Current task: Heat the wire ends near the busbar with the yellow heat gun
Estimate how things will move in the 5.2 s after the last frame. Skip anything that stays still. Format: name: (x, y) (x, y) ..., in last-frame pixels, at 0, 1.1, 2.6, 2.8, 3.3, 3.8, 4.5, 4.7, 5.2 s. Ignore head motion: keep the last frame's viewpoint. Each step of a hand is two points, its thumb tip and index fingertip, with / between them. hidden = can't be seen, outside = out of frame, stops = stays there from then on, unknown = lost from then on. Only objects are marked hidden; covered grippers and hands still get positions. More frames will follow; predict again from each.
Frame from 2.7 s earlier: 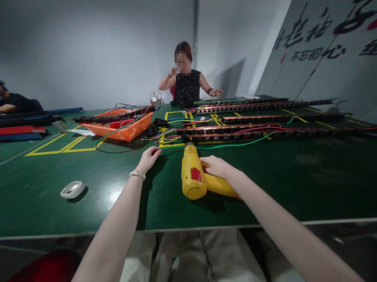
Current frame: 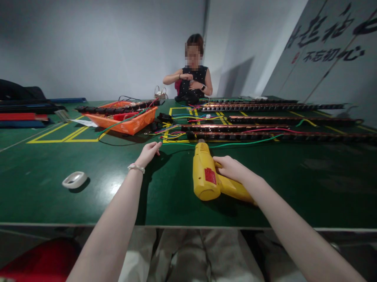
yellow heat gun: (210, 175) (209, 177) (184, 178) (200, 176) (204, 179) (165, 180) (175, 183) (187, 181) (204, 178)
long green wire: (227, 144) (222, 145) (219, 145) (221, 142) (222, 145) (221, 141) (221, 142) (222, 143) (227, 141)
left hand: (161, 142)/(158, 152) (162, 143)/(160, 153) (158, 141)/(157, 148) (158, 141)/(157, 148) (156, 141)/(157, 148) stops
right hand: (215, 169)/(209, 165) (214, 170)/(207, 166) (191, 172)/(186, 167) (205, 172)/(200, 167) (208, 174)/(201, 167) (177, 170)/(174, 168) (185, 175)/(180, 171) (195, 175)/(191, 170) (212, 174)/(207, 170)

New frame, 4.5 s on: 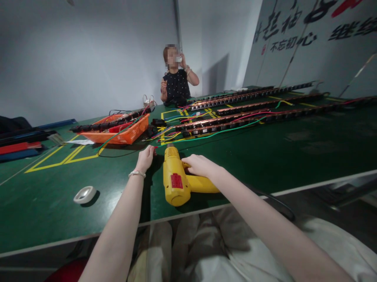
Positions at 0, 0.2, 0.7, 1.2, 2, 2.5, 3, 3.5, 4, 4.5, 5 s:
yellow heat gun: (180, 179) (191, 174) (206, 169) (189, 174) (171, 177) (202, 167) (203, 167) (174, 175) (164, 179) (186, 173) (203, 167)
right hand: (188, 169)/(183, 167) (197, 167)/(193, 164) (211, 163)/(207, 161) (195, 167)/(192, 164) (180, 167)/(177, 165) (207, 162)/(202, 158) (208, 162)/(204, 160) (183, 166)/(179, 164) (175, 167)/(172, 165) (192, 166)/(189, 162) (208, 162)/(203, 160)

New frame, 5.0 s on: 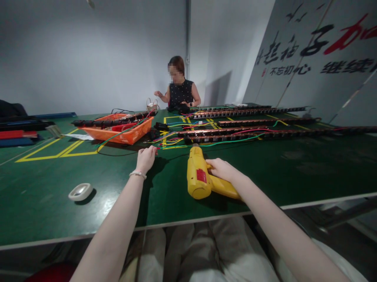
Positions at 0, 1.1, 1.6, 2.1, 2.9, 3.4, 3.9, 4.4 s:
yellow heat gun: (203, 175) (186, 179) (166, 184) (177, 182) (208, 176) (210, 175) (206, 176) (177, 184)
right hand: (209, 171)/(203, 168) (194, 171)/(190, 168) (177, 173)/(174, 172) (186, 173)/(181, 170) (215, 172)/(209, 168) (217, 172)/(210, 169) (213, 172)/(207, 169) (186, 174)/(181, 172)

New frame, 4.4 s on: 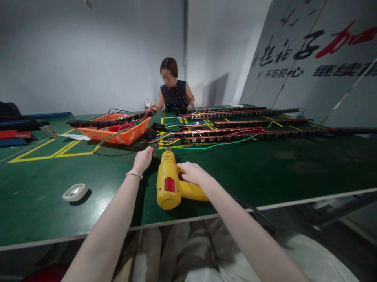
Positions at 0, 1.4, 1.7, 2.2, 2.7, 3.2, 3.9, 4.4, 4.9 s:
yellow heat gun: (173, 183) (198, 176) (204, 174) (193, 178) (166, 184) (168, 186) (207, 174) (201, 174) (166, 182)
right hand: (182, 174)/(177, 172) (204, 172)/(199, 169) (211, 171)/(205, 167) (201, 172)/(195, 169) (176, 175)/(172, 173) (178, 176)/(174, 174) (210, 170)/(208, 169) (208, 171)/(204, 168) (177, 173)/(173, 171)

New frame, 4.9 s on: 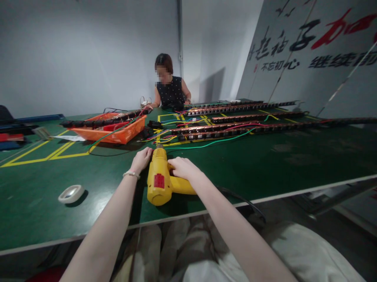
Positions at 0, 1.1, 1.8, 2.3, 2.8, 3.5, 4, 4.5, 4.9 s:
yellow heat gun: (163, 179) (198, 172) (197, 173) (166, 181) (166, 182) (203, 171) (210, 168) (184, 179) (167, 183)
left hand: (152, 150)/(151, 156) (154, 151)/(154, 155) (154, 150)/(154, 150) (153, 150)/(155, 148) (153, 151)/(154, 150) (152, 150)/(154, 150) (152, 149)/(153, 150) (151, 149)/(151, 151) (151, 148)/(150, 153)
right hand: (174, 170)/(171, 168) (203, 169)/(199, 167) (202, 168)/(198, 165) (175, 171)/(172, 170) (176, 172)/(174, 171) (210, 166)/(207, 165) (215, 165)/(213, 163) (191, 171)/(187, 168) (176, 173)/(174, 171)

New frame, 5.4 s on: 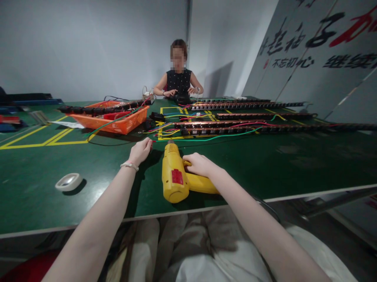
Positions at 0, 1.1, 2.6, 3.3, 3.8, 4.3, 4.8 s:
yellow heat gun: (179, 175) (195, 170) (194, 164) (166, 177) (162, 178) (185, 170) (189, 166)
yellow wire leads: (170, 133) (170, 132) (168, 143) (170, 141) (171, 141) (165, 144) (166, 143)
left hand: (152, 141)/(151, 148) (165, 139)/(165, 135) (156, 141)/(154, 151) (150, 144)/(153, 149) stops
right hand: (186, 168)/(185, 166) (199, 158)/(198, 158) (201, 159)/(195, 156) (176, 167)/(174, 165) (172, 168)/(171, 166) (194, 163)/(190, 161) (197, 160)/(193, 157)

